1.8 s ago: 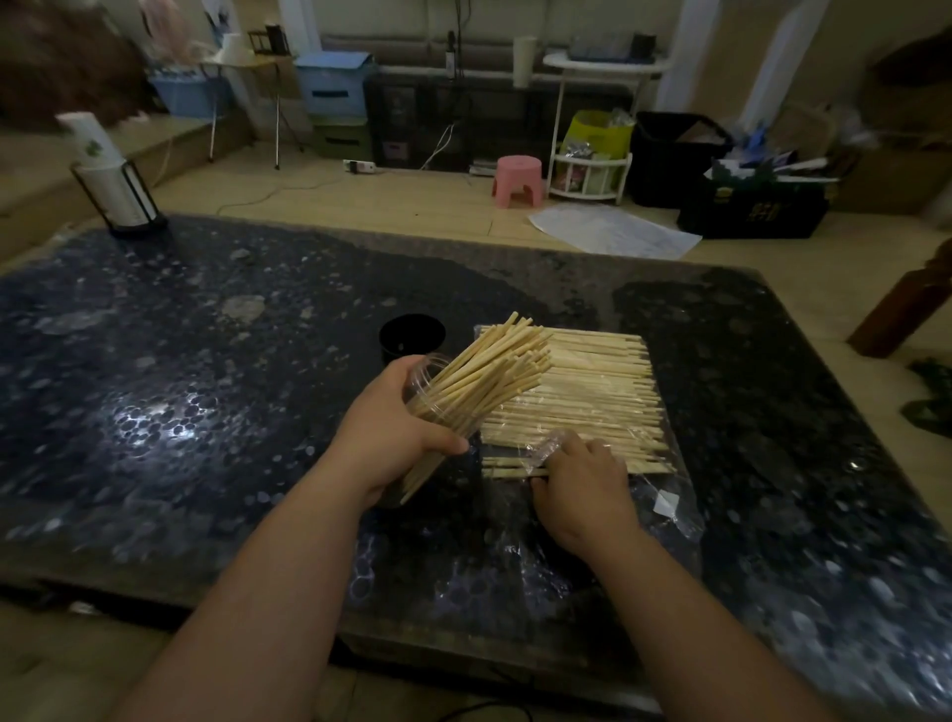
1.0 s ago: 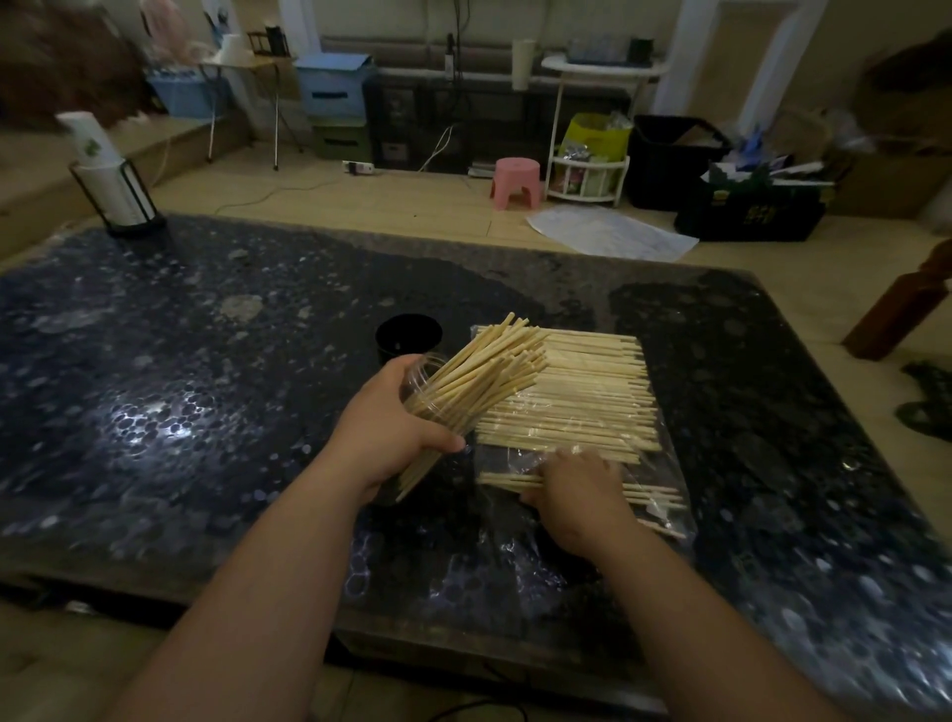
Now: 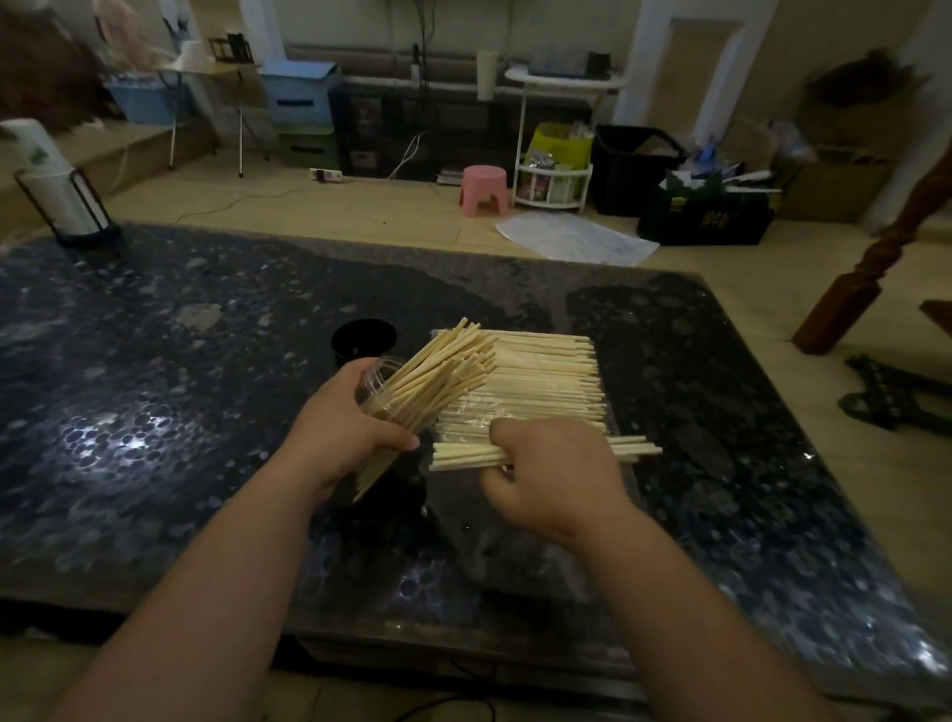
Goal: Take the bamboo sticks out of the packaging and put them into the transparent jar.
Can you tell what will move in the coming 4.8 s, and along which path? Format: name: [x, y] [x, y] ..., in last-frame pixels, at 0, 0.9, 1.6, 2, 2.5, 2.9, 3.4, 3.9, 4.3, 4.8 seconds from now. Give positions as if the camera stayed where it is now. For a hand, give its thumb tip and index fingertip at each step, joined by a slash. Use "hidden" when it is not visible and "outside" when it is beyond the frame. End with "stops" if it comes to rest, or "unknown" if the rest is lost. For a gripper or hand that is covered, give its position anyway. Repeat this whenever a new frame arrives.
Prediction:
small bunch of bamboo sticks: [546, 453] [534, 382] [481, 394] [451, 400] [443, 402] hidden hidden hidden hidden hidden
left hand: [419, 444]/[384, 356] [416, 465]/[404, 373] [414, 478]/[419, 383] [415, 475]/[418, 380] [415, 474]/[416, 381] [414, 467]/[408, 375] [413, 451]/[394, 360] stops
right hand: [474, 458]/[500, 456] [525, 336]/[501, 365] [525, 357]/[522, 376] [529, 360]/[498, 370] [506, 371]/[493, 370] [526, 366]/[517, 372] [488, 456]/[483, 471] [476, 479]/[470, 441] [486, 464]/[489, 430] [484, 466]/[488, 443]

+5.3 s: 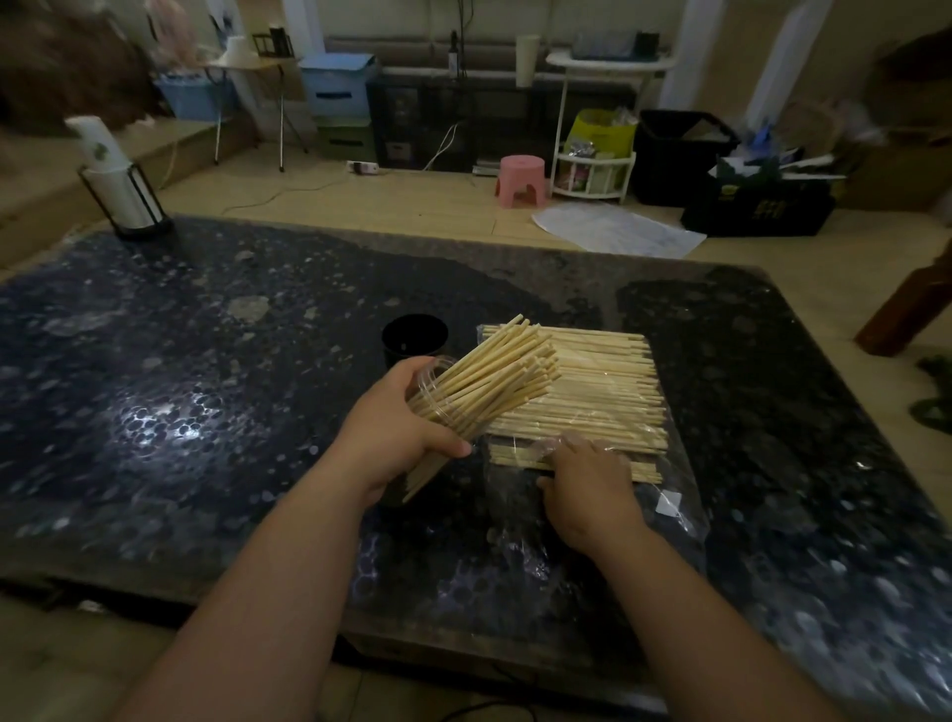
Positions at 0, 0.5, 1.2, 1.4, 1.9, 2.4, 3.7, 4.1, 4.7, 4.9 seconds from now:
small bunch of bamboo sticks: [574, 466] [583, 500] [594, 514] [600, 511] [618, 464] [629, 402] [521, 401] [506, 406] hidden hidden
left hand: [467, 450]/[446, 359] [469, 452]/[447, 359] [472, 455]/[452, 364] [471, 457]/[452, 364] [470, 453]/[448, 362] [470, 471]/[458, 372] [470, 483]/[474, 381] [471, 480]/[473, 380] [468, 462]/[451, 367] [468, 456]/[439, 363]
right hand: [537, 470]/[541, 448] [543, 488]/[534, 478] [558, 501]/[551, 484] [564, 497]/[556, 480] [547, 456]/[566, 452] [611, 372]/[613, 398] [579, 366]/[576, 373] [582, 376]/[570, 373] [559, 440]/[556, 476] [551, 477]/[526, 472]

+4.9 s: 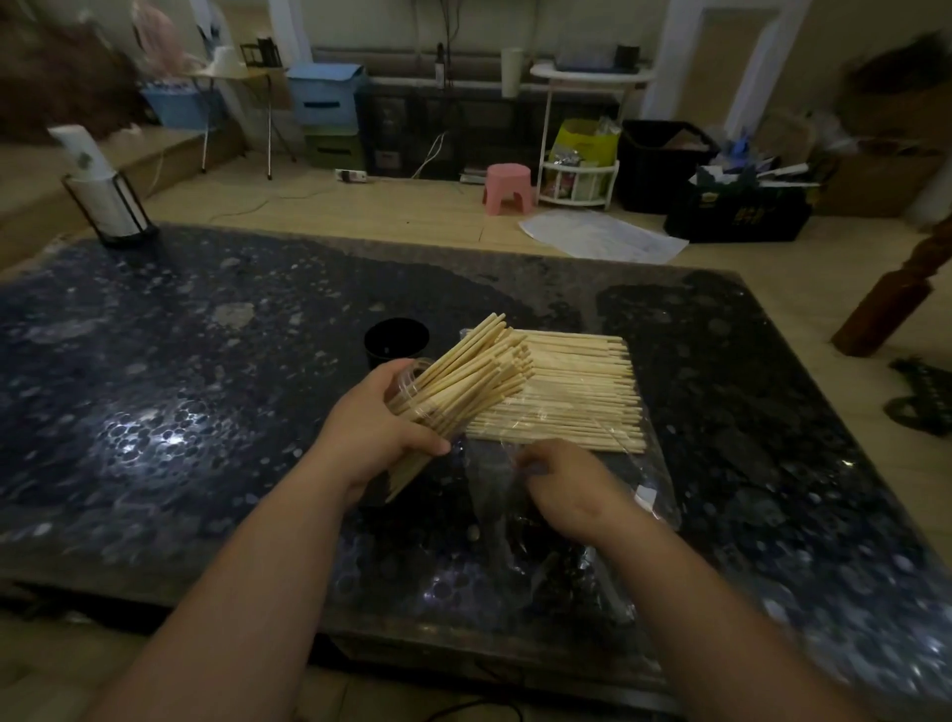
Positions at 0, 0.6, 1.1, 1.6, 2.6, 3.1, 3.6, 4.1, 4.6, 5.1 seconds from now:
small bunch of bamboo sticks: hidden [555, 444] [555, 457] [557, 461] [569, 497] [570, 502] [574, 500] [589, 454] [612, 396] [594, 386]
left hand: [447, 454]/[420, 365] [443, 448]/[408, 361] [442, 449]/[412, 360] [443, 449]/[415, 360] [443, 443]/[422, 356] [445, 446]/[420, 358] [446, 448]/[417, 357] [445, 453]/[422, 365] [449, 470]/[437, 375] [448, 480]/[445, 378]
right hand: [529, 475]/[506, 471] [518, 466]/[521, 428] [519, 467]/[519, 444] [514, 466]/[524, 448] [535, 486]/[527, 464] [541, 497]/[544, 477] [550, 496]/[543, 478] [539, 442]/[564, 450] [562, 370]/[572, 360] [544, 350]/[536, 375]

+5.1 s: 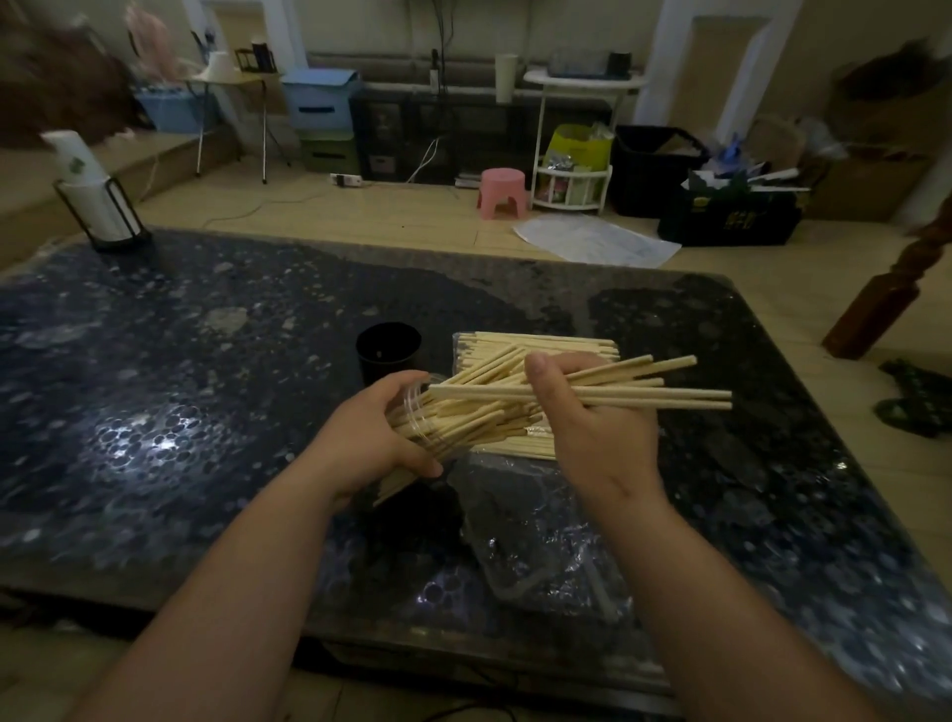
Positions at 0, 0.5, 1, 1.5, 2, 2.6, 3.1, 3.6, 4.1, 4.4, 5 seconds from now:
small bunch of bamboo sticks: [580, 389] [482, 414] [468, 415] hidden hidden hidden hidden hidden hidden hidden hidden
small bunch of bamboo sticks: hidden hidden hidden hidden [545, 452] [544, 457] [545, 462] [548, 479] [561, 504] [562, 491] [600, 459]
left hand: [439, 483]/[437, 382] [438, 482]/[442, 383] [438, 479]/[441, 381] [436, 463]/[421, 369] [435, 457]/[414, 368] [435, 455]/[412, 366] [434, 456]/[416, 364] [434, 454]/[414, 363] [437, 455]/[415, 364] [435, 453]/[415, 364] [439, 454]/[423, 366]
right hand: [531, 353]/[523, 378] [536, 376]/[532, 383] [534, 374]/[525, 384] [528, 420]/[527, 452] [510, 494]/[502, 450] [506, 477]/[511, 442] [508, 474]/[516, 453] [511, 481]/[510, 469] [531, 497]/[519, 483] [532, 484]/[522, 466] [532, 451]/[555, 457]

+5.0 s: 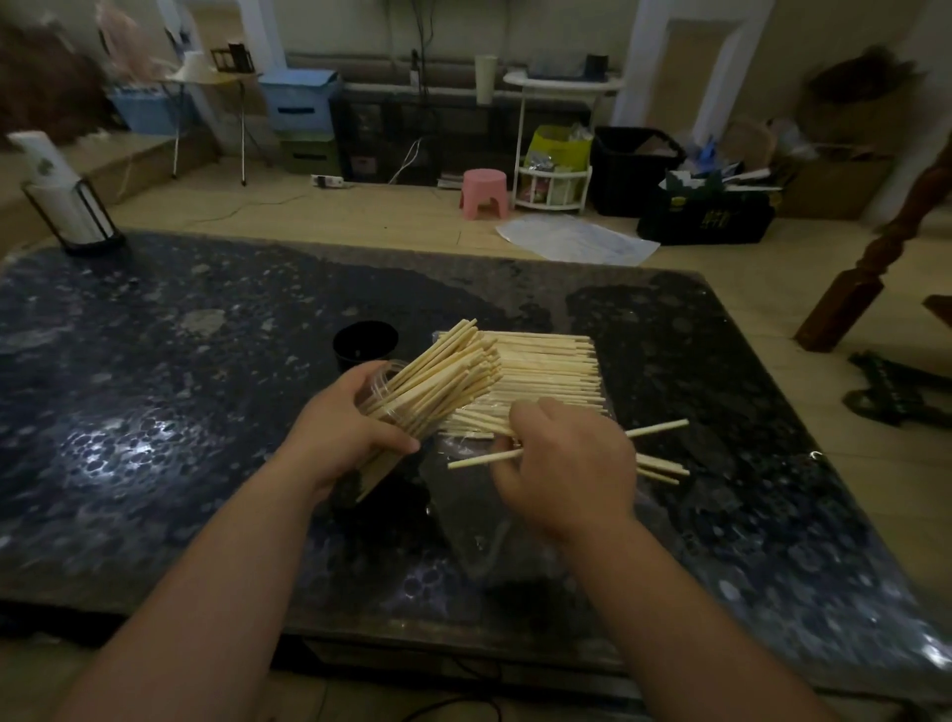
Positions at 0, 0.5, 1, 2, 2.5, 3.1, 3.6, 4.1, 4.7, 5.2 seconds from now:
small bunch of bamboo sticks: [568, 448] [554, 390] [524, 378] [446, 398] hidden hidden hidden hidden hidden hidden
small bunch of bamboo sticks: hidden hidden hidden hidden hidden [522, 439] [523, 448] [525, 453] [531, 475] [529, 482]
left hand: [415, 449]/[398, 363] [413, 455]/[399, 366] [413, 467]/[409, 375] [413, 475]/[414, 378] [413, 461]/[397, 370] [411, 453]/[386, 367] stops
right hand: [505, 443]/[526, 448] [544, 398]/[546, 383] [512, 341]/[493, 358] [499, 364]/[494, 384] [503, 417]/[515, 449] [486, 481]/[487, 425] [483, 470]/[490, 425] [488, 466]/[495, 444] [506, 485]/[490, 466] [511, 481]/[506, 468]

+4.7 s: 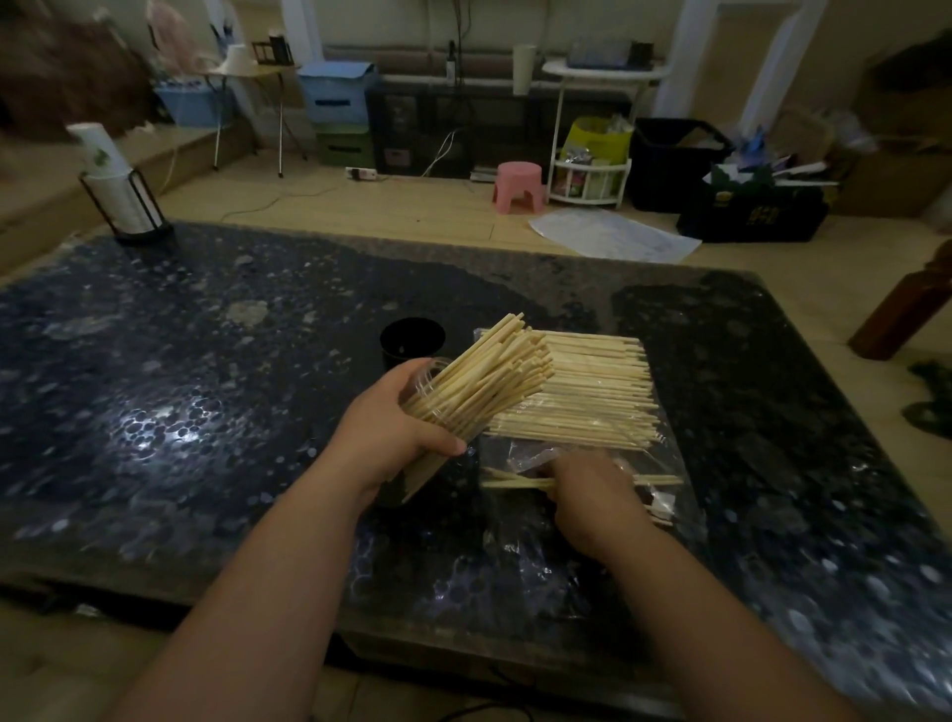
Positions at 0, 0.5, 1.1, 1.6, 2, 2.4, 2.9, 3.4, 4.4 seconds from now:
transparent jar of bamboo sticks: [421, 426] [424, 426] [422, 429] [424, 431] [427, 433] [434, 441] [434, 439] [429, 431] [416, 424]
small bunch of bamboo sticks: [580, 484] [579, 492] [591, 487] [615, 421] [619, 399] [597, 392] [511, 405] hidden hidden
left hand: [460, 456]/[440, 364] [459, 454]/[439, 363] [469, 457]/[441, 363] [466, 470]/[454, 374] [459, 476]/[456, 379] [465, 488]/[472, 387] [465, 489]/[470, 385] [470, 474]/[455, 374] [465, 445]/[426, 359]
right hand: [554, 493]/[536, 472] [561, 490]/[554, 476] [530, 477]/[549, 475] [597, 382]/[613, 413] [590, 357]/[576, 364] [563, 357]/[551, 385] [586, 364]/[565, 371] [589, 367]/[578, 390] [524, 475]/[530, 421]

